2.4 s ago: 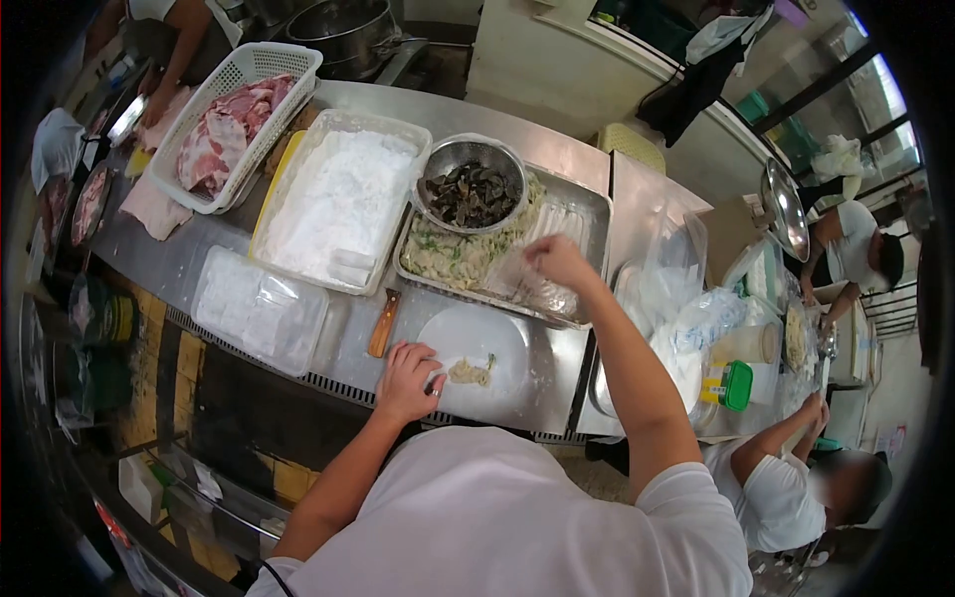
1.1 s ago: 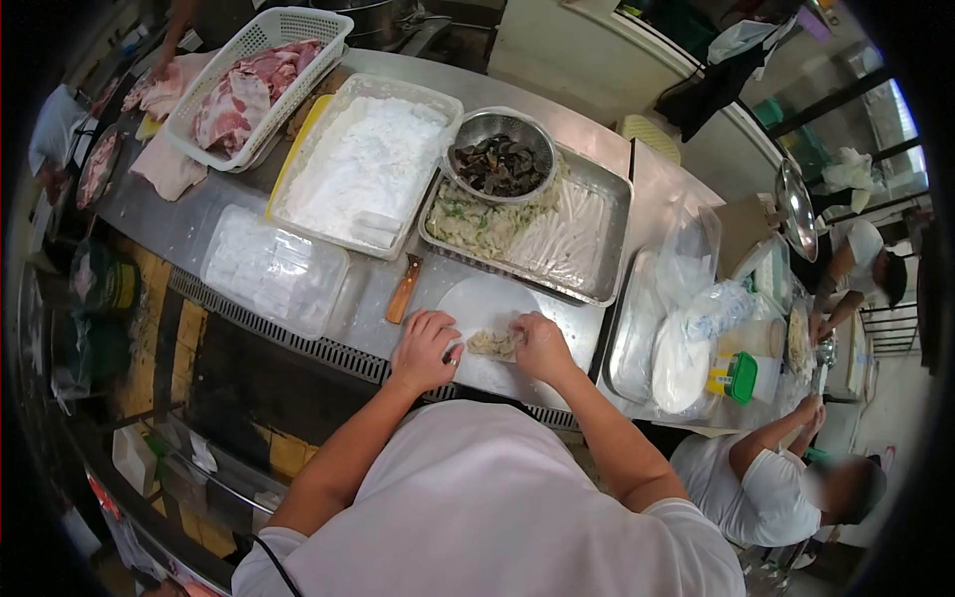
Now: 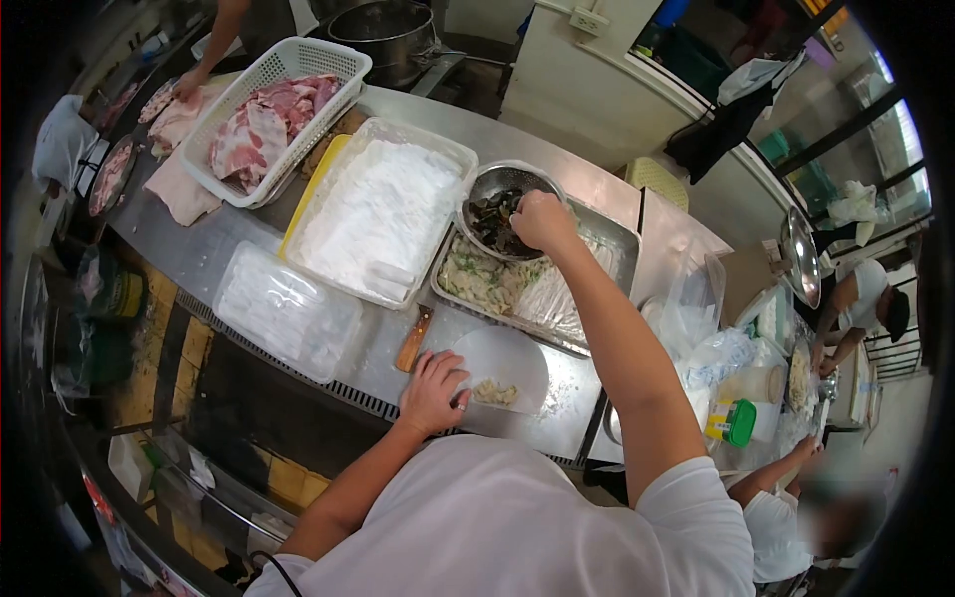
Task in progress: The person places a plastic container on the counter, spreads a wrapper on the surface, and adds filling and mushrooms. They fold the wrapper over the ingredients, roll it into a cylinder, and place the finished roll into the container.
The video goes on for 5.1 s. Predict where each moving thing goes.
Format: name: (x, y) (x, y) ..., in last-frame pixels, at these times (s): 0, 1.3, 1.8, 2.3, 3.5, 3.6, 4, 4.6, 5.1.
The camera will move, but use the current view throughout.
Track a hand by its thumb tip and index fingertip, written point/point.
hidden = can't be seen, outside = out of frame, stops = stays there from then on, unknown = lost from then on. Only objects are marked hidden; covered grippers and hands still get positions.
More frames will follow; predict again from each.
dark mushroom pieces: hidden hidden hidden (476, 223) (499, 387) (500, 389) (494, 393) (497, 396) (500, 400)
right hand: (521, 216)/(525, 211) (480, 228)/(475, 220) (480, 234)/(476, 228) (480, 227)/(474, 224) (503, 388)/(492, 379) (510, 382)/(502, 370) (501, 403)/(499, 392) (509, 403)/(511, 397) (530, 395)/(531, 398)

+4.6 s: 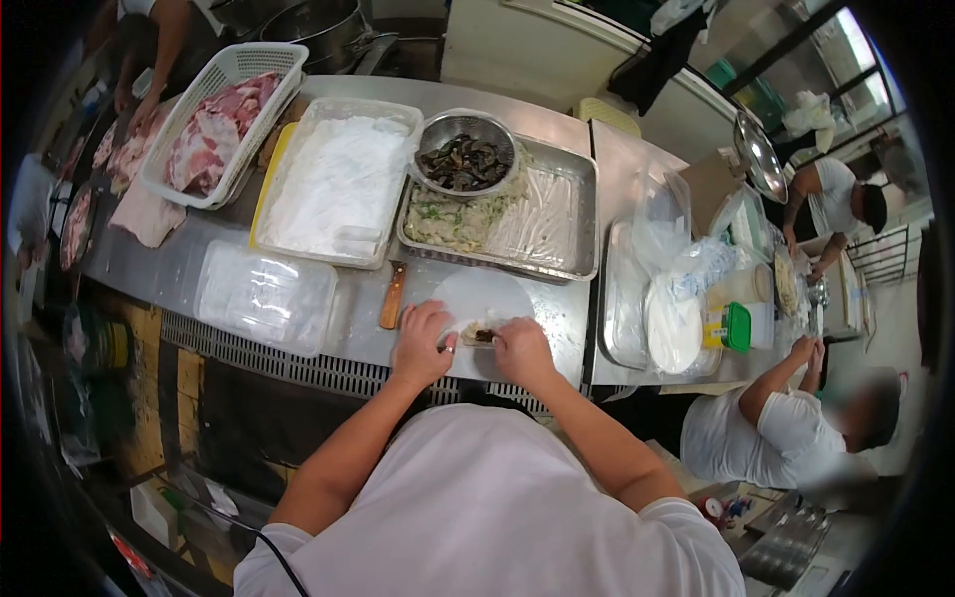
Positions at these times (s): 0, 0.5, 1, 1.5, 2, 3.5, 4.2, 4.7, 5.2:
thin white round wrapper (spring roll): (483, 315) (484, 321) (479, 320) (483, 315) (490, 327) (480, 351) (477, 340) stops
left hand: (452, 335)/(446, 317) (442, 321)/(432, 314) (448, 353)/(444, 352) (454, 347)/(445, 350) (478, 359)/(482, 341) (469, 376)/(477, 358) (470, 349)/(474, 338) (473, 346)/(484, 328) (470, 351)/(480, 329)
right hand: (499, 339)/(499, 332) (518, 328)/(519, 332) (515, 350)/(517, 354) (508, 348)/(509, 349) (500, 348)/(502, 341) (487, 380)/(487, 362) (487, 362)/(485, 348) (488, 348)/(487, 333) (538, 285)/(552, 272)

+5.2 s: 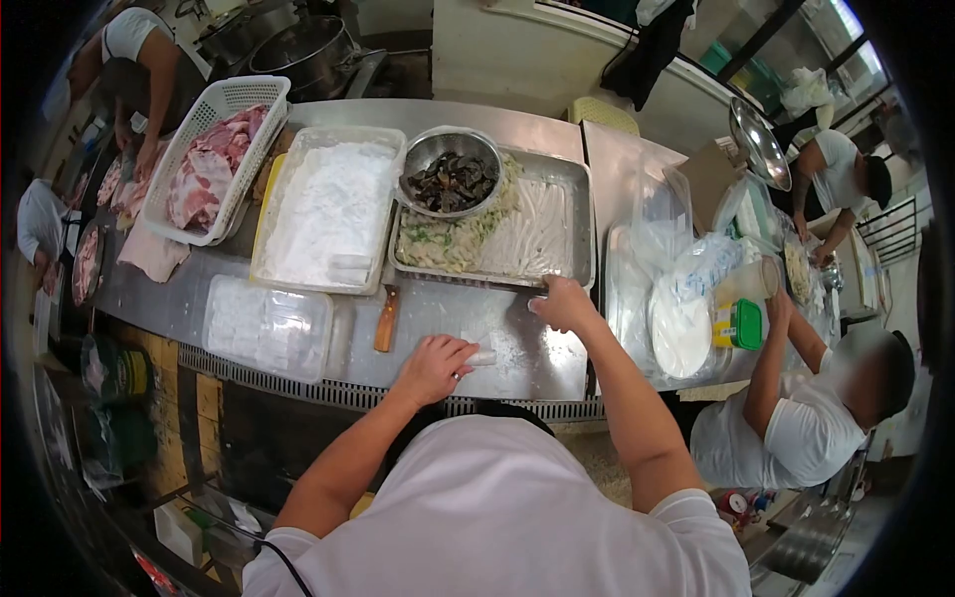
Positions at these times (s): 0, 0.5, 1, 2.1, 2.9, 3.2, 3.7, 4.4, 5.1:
thin white round wrapper (spring roll): (477, 355) (474, 357) (474, 357) (475, 358) (478, 357) (478, 358) (473, 354) (468, 328) (371, 241)
left hand: (468, 370)/(476, 349) (468, 370)/(476, 348) (468, 370)/(475, 350) (468, 369)/(474, 351) (468, 370)/(475, 352) (468, 370)/(475, 351) (471, 362)/(474, 343) (463, 340)/(461, 315) (443, 359)/(431, 335)
right hand: (533, 300)/(548, 285) (478, 300)/(477, 275) (506, 347)/(469, 324) (496, 279)/(477, 247) (493, 300)/(474, 271) (512, 349)/(479, 333) (487, 366)/(481, 349) (479, 353)/(477, 322) (376, 251)/(376, 231)

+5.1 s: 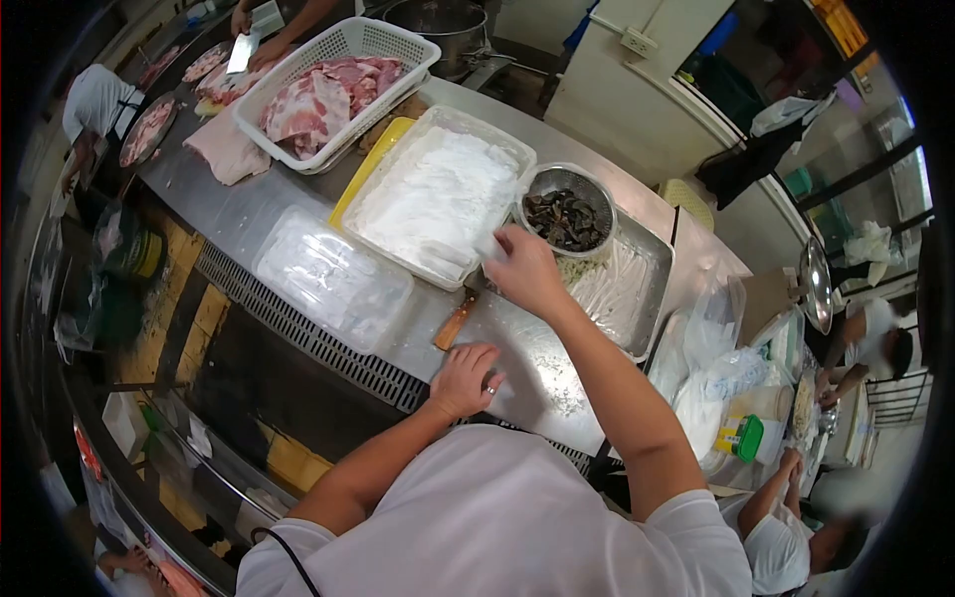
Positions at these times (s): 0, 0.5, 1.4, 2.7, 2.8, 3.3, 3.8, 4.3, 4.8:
thin white round wrapper (spring roll): (491, 246) (443, 233) (457, 240) stops
left hand: (499, 377)/(497, 351) (499, 378)/(496, 354) (553, 414)/(565, 391) (554, 414)/(569, 394) (555, 415)/(570, 394) (555, 414)/(570, 394) (556, 415)/(570, 393) (555, 415)/(568, 394) (550, 414)/(560, 387)
right hand: (492, 258)/(496, 239) (446, 232)/(440, 225) (611, 417)/(613, 412) (667, 436)/(679, 426) (669, 437)/(681, 428) (697, 438)/(696, 440) (670, 435)/(677, 430) stops

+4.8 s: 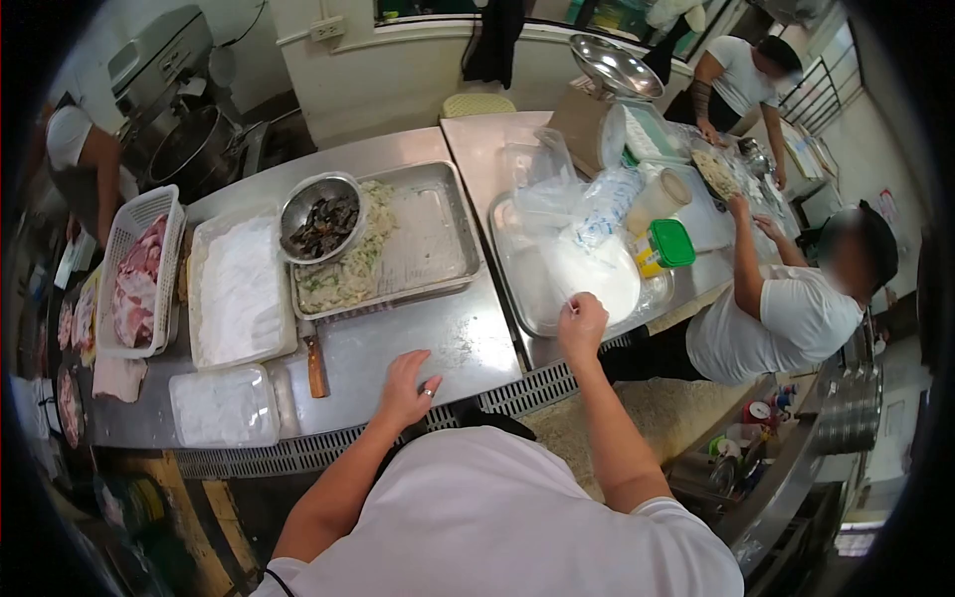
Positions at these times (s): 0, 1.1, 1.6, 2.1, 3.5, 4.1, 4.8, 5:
thin white round wrapper: (586, 273) (411, 358) (408, 357) (400, 352) stops
portion of pale vegetable filling: hidden hidden hidden hidden (399, 276) (389, 374) (395, 370) (397, 369)
left hand: (437, 379)/(425, 353) (389, 394)/(379, 381) (416, 404)/(408, 377) (395, 378)/(382, 363) (392, 378)/(377, 369) (379, 387)/(371, 374) stops
right hand: (564, 304)/(570, 300) (446, 380)/(452, 375) (447, 393)/(444, 365) (423, 267)/(417, 243) (403, 280)/(399, 280) (397, 373)/(389, 368) (410, 362)/(407, 358) (414, 359)/(409, 354)

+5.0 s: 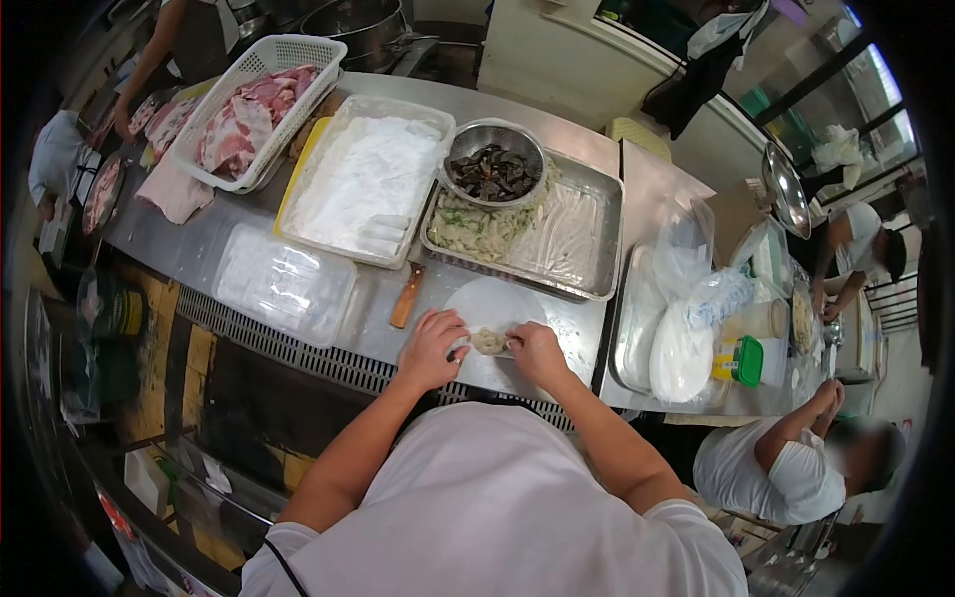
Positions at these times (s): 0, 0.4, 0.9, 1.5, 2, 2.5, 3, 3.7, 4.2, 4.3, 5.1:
dark mushroom pieces: hidden hidden hidden hidden (461, 175) (500, 273) (485, 342) (493, 343) (496, 347) stops
left hand: (463, 350)/(466, 335) (462, 350)/(465, 335) (458, 344)/(458, 324) (458, 343)/(459, 322) (458, 342)/(458, 322) (459, 343)/(458, 324) (458, 344)/(458, 325) (453, 332)/(446, 306) (450, 330)/(445, 326) (450, 334)/(445, 329) (471, 360)/(464, 360)
right hand: (511, 342)/(508, 335) (512, 339)/(505, 334) (534, 285)/(531, 276) (478, 171)/(471, 165) (472, 181)/(468, 177) (504, 281)/(503, 273) (496, 348)/(496, 344) (545, 339)/(553, 314) (532, 342)/(533, 348) (528, 353)/(531, 360) (518, 364)/(520, 363)

